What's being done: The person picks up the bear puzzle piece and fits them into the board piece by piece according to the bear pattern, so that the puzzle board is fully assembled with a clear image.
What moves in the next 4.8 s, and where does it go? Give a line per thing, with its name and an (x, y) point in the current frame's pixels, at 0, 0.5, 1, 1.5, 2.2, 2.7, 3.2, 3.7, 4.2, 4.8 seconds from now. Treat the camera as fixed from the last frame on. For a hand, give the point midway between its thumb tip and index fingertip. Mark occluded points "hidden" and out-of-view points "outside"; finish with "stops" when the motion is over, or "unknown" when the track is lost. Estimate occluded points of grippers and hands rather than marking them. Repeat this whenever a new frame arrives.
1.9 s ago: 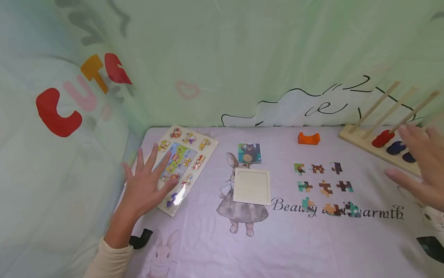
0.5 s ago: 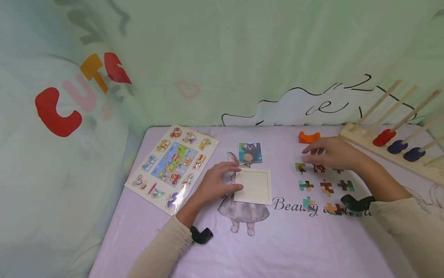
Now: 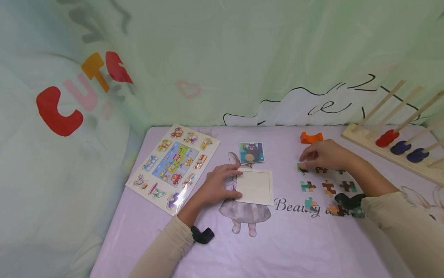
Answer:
green corner jigsaw piece: (302, 168) (302, 167) (301, 167) (301, 167) (294, 167) (281, 171) (266, 176) (255, 178) (247, 178) (244, 178)
right hand: (309, 165) (310, 166) (310, 167) (311, 166) (304, 165) (291, 168) (276, 173) (266, 173) (259, 174) (257, 175)

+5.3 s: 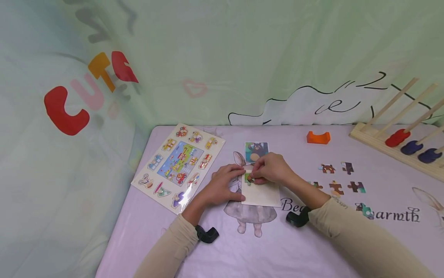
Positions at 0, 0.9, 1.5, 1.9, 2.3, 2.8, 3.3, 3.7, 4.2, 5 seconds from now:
left hand: (256, 184) (254, 180) (256, 174) (256, 173) (256, 173) (258, 175) stops
right hand: (262, 175) (265, 174) (266, 175) (266, 174) (266, 174) (266, 175) (266, 175) (274, 172) (309, 158) (337, 163)

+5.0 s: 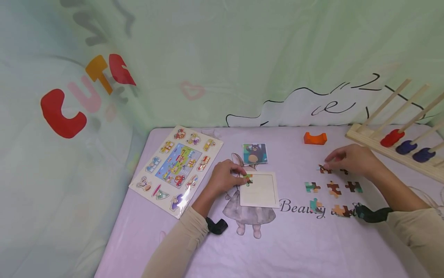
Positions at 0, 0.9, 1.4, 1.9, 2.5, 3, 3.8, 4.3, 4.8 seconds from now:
brown bear-face jigsaw piece: (325, 169) (325, 169) (324, 168) (319, 169) (299, 170) (283, 174) (263, 178) (258, 178) (256, 178)
right hand: (334, 163) (336, 167) (337, 167) (331, 168) (311, 168) (293, 172) (277, 175) (272, 176) (270, 176)

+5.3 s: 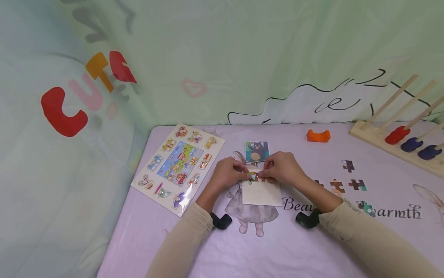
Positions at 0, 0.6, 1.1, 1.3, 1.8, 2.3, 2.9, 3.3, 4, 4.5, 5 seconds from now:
right hand: (272, 174) (275, 174) (277, 174) (277, 174) (277, 174) (277, 174) (277, 175) (277, 175) (297, 167) (328, 157) (351, 158)

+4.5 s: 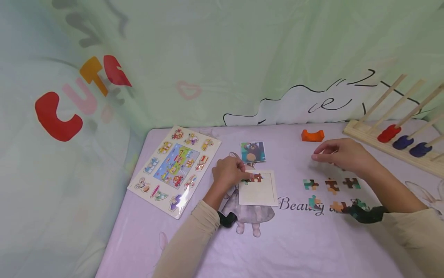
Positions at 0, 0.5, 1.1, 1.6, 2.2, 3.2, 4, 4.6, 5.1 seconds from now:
dark purple corner jigsaw piece: (342, 164) (342, 164) (342, 163) (342, 163) (342, 163) (323, 165) (289, 172) (274, 176) (268, 177)
right hand: (322, 156) (345, 157) (353, 162) (353, 163) (354, 162) (332, 161) (300, 169) (286, 172) (279, 173)

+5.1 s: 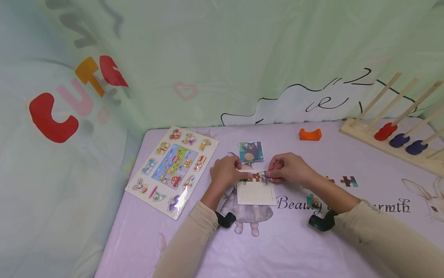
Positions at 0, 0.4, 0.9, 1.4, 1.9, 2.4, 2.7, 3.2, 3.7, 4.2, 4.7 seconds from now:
left hand: (255, 172) (255, 172) (255, 172) (255, 172) (261, 173) (266, 173) (266, 173) (266, 173) (266, 175) (265, 176) (252, 175)

